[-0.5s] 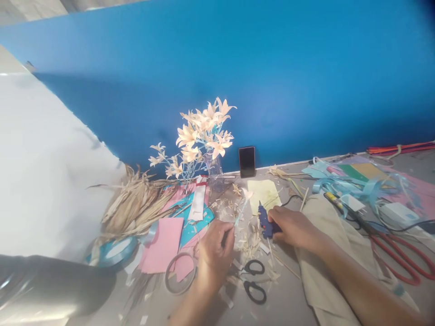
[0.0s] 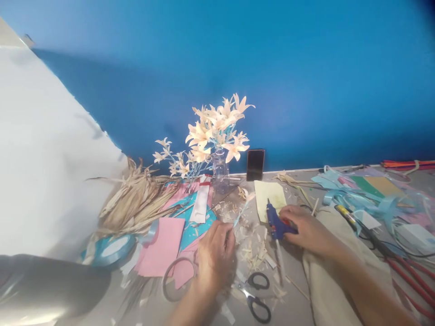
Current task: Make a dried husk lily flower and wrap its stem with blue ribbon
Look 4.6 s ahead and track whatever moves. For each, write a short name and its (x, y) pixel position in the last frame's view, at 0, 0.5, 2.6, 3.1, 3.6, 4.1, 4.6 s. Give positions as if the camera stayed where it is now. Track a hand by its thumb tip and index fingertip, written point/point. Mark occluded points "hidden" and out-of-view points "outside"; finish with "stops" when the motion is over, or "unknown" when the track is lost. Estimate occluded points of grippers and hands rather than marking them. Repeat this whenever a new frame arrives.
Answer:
husk lily flower with blue ribbon-wrapped stem: (243, 207) (246, 207) (245, 215) (245, 216) (245, 206) (249, 209) (273, 222)
dark blue hot glue gun: (276, 223) (300, 218) (284, 226) (280, 228) (295, 209) (279, 236) hidden
left hand: (227, 230)/(233, 232) (230, 227)/(236, 230) (235, 232)/(241, 236) (235, 232)/(242, 236) (229, 228)/(235, 230) (232, 230)/(238, 233) (250, 243)/(257, 244)
right hand: (284, 232)/(279, 225) (305, 231)/(292, 232) (286, 239)/(281, 244) (283, 238)/(280, 244) (287, 223)/(290, 220) (289, 240)/(285, 234) (269, 229)/(267, 229)

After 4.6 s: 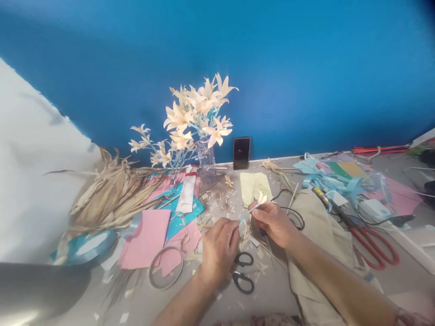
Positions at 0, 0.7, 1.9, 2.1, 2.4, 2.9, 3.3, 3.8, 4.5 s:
husk lily flower with blue ribbon-wrapped stem: (256, 206) (256, 212) (255, 216) (255, 216) (256, 213) (260, 214) (258, 210) stops
left hand: (234, 227)/(241, 227) (247, 229)/(243, 235) (251, 236)/(247, 242) (251, 236)/(245, 242) (247, 231)/(242, 239) (252, 239)/(249, 243) (249, 232)/(246, 240) (249, 237)/(245, 243) (248, 233)/(245, 239)
right hand: (252, 212)/(251, 213) (256, 215)/(255, 219) (257, 220)/(256, 224) (258, 220)/(254, 223) (253, 221)/(251, 219) (260, 222)/(257, 226) (252, 218)/(252, 219) (259, 218)/(251, 213) (258, 212)/(256, 214)

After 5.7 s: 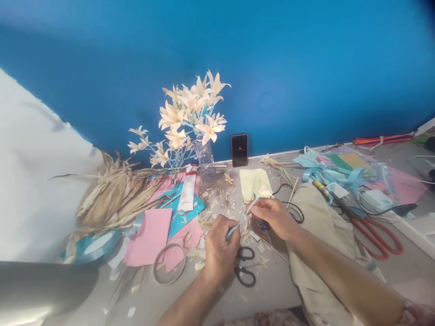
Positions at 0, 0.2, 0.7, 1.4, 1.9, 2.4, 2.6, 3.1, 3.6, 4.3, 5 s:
husk lily flower with blue ribbon-wrapped stem: (253, 204) (252, 201) (253, 198) (261, 201) (263, 198) (265, 199) (264, 201) (267, 200) (260, 199) (256, 201) (243, 201)
left hand: (233, 227)/(239, 230) (231, 225)/(237, 229) (229, 224)/(234, 228) (236, 227)/(241, 227) (238, 230)/(243, 233) (231, 228)/(235, 229) (230, 231)/(236, 231) (237, 234)/(242, 236) (235, 235)/(245, 237) (244, 229)/(242, 231) (239, 226)/(233, 230)
right hand: (251, 208)/(249, 216) (259, 199)/(249, 212) (257, 197)/(267, 216) (252, 205)/(254, 211) (255, 200)/(255, 207) (259, 203)/(255, 207) (259, 204)/(254, 208) (260, 207)/(257, 208) (254, 213)/(250, 218) (244, 221)/(251, 227) (239, 232)/(248, 237)

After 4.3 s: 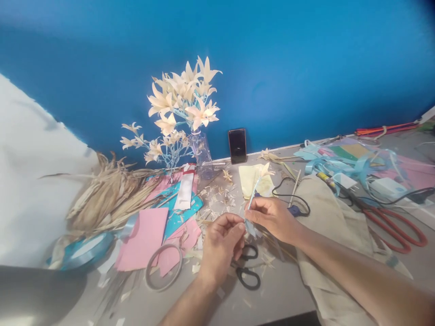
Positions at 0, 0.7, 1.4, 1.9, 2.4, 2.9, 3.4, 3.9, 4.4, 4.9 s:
husk lily flower with blue ribbon-wrapped stem: (254, 191) (241, 192) (224, 180) (219, 183) (217, 183) (222, 184) (220, 185) (220, 186) (227, 184) (258, 194)
dark blue hot glue gun: (279, 212) (279, 212) (266, 211) (266, 204) (275, 178) (251, 206) (253, 205) (251, 205) (265, 208) (264, 221)
left hand: (243, 222)/(242, 225) (237, 219)/(231, 225) (222, 208)/(216, 213) (219, 208)/(213, 212) (217, 209)/(213, 214) (220, 212)/(217, 217) (221, 213)/(217, 217) (221, 214)/(215, 220) (226, 214)/(220, 219) (247, 234)/(240, 231)
right hand: (241, 213)/(251, 220) (238, 226)/(249, 231) (280, 219)/(274, 208) (280, 208)/(276, 206) (276, 188)/(266, 191) (259, 218)/(262, 229) (258, 216)/(260, 227) (254, 215)/(263, 227) (276, 209)/(273, 205) (246, 206)/(253, 215)

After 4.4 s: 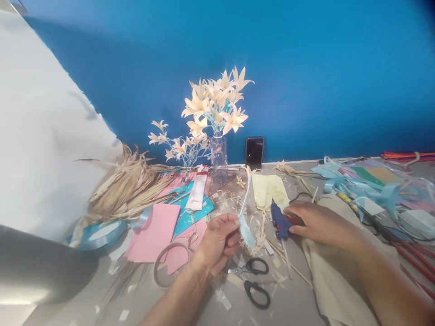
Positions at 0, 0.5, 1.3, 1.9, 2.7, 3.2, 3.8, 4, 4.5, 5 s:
husk lily flower with blue ribbon-wrapped stem: (247, 190) (278, 206) (286, 205) (285, 203) (290, 210) (284, 205) (289, 209) stops
left hand: (244, 221)/(235, 225) (265, 246)/(256, 241) (258, 236)/(258, 229) (256, 232)/(249, 239) (259, 232)/(249, 238) (252, 232)/(245, 240) (256, 232)/(246, 237) (250, 230)/(239, 237) (245, 224)/(239, 237) (257, 235)/(249, 234)
right hand: (292, 224)/(288, 220) (265, 216)/(270, 227) (268, 215)/(281, 231) (266, 215)/(269, 225) (277, 224)/(270, 231) (269, 217)/(266, 222) (279, 223)/(278, 230) (278, 223)/(269, 222) (266, 226)/(268, 231) (270, 228)/(270, 233)

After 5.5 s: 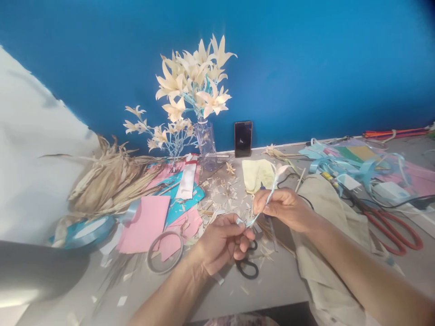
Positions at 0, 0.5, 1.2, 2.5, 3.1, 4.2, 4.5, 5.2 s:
husk lily flower with blue ribbon-wrapped stem: (271, 193) (270, 190) (270, 189) (263, 183) (263, 185) (298, 189) (265, 176) (283, 189)
left hand: (250, 227)/(241, 229) (242, 214)/(232, 222) (250, 218)/(241, 228) (243, 215)/(237, 225) (248, 216)/(239, 226) (236, 215)/(236, 222) (235, 204)/(230, 210) (235, 215)/(243, 217)
right hand: (261, 209)/(257, 213) (252, 208)/(252, 208) (255, 210)/(245, 201) (242, 217)/(245, 217) (242, 213)/(246, 217) (243, 223)/(251, 225) (244, 213)/(238, 201) (250, 207)/(252, 218)

